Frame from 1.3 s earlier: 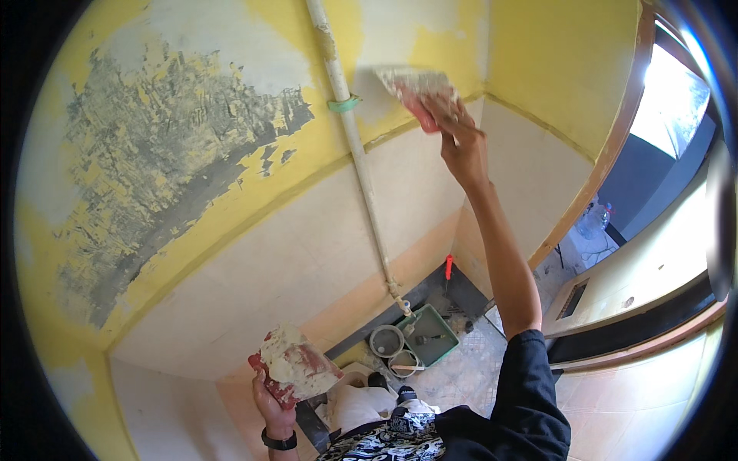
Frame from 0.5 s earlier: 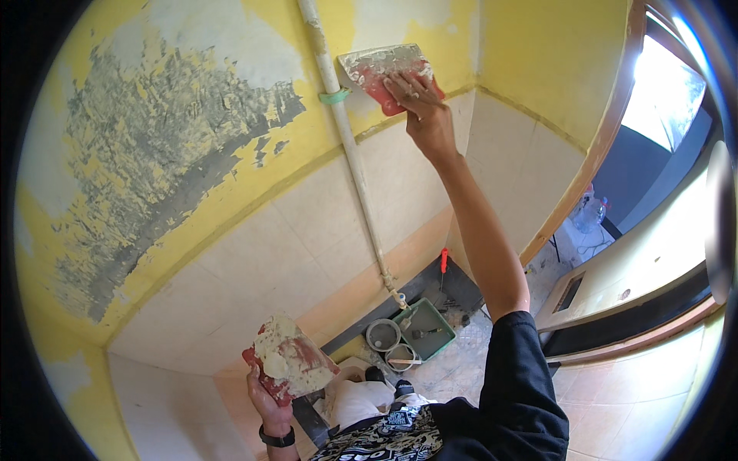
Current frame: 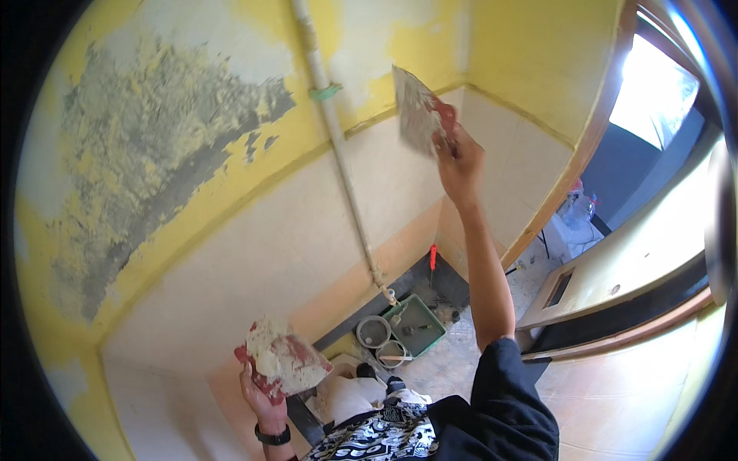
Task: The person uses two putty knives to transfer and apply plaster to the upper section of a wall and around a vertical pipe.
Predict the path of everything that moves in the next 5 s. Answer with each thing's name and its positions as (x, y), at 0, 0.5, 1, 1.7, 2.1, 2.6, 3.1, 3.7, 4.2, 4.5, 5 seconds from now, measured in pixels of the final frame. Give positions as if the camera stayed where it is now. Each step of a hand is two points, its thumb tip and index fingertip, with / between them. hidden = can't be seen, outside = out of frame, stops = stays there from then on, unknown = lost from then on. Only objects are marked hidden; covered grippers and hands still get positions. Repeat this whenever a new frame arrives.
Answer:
red putty knife with a thin plaster coating: (422, 112) (351, 321) (346, 299) (338, 124) (306, 95) (277, 97) (299, 88) (301, 227) (333, 259) (305, 271) (318, 308)
red putty knife with a lump of plaster: (283, 360) (276, 332) (284, 330) (269, 309) (264, 315) (258, 309) (256, 318) (257, 301) (237, 293) (251, 319) (257, 315)
left hand: (245, 365)/(256, 351) (239, 343)/(253, 327) (242, 323)/(258, 316) (233, 313)/(248, 303) (228, 316)/(246, 307) (222, 312)/(237, 307) (221, 322)/(235, 314) (214, 304)/(229, 296) (199, 301)/(213, 288) (211, 305)/(223, 299) (228, 312)/(242, 310)
right hand: (443, 146)/(432, 124) (383, 331)/(355, 325) (357, 279)/(332, 252) (355, 151)/(382, 123) (313, 126)/(326, 86) (273, 147)/(290, 89) (291, 130)/(305, 83) (332, 247)/(333, 209) (365, 278)/(342, 256) (323, 245)/(306, 205) (319, 286)/(305, 273)

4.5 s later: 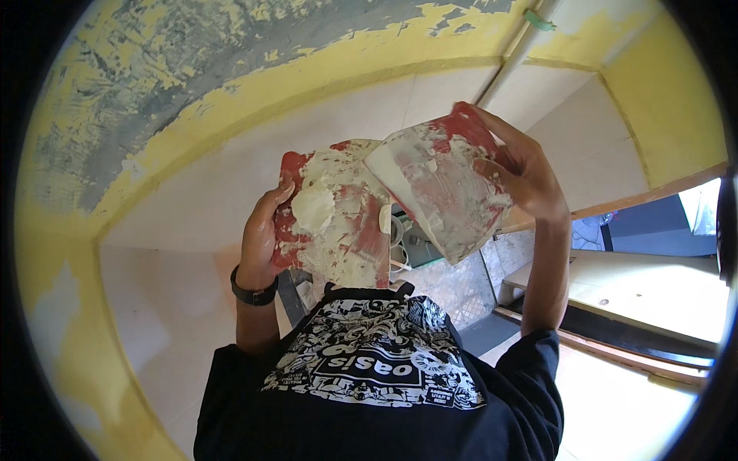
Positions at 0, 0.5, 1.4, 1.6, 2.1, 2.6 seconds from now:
red putty knife with a thin plaster coating: (444, 181) (423, 219) hidden hidden hidden hidden
red putty knife with a lump of plaster: (333, 212) (328, 204) (296, 190) (288, 192) (274, 182) (272, 160)
left hand: (280, 186)/(296, 179) (289, 194)/(308, 194) (260, 210)/(272, 208) (252, 216)/(263, 214) (234, 204)/(247, 202) (236, 213)/(245, 221)
right hand: (481, 163)/(474, 110) (441, 198)/(411, 172) unknown

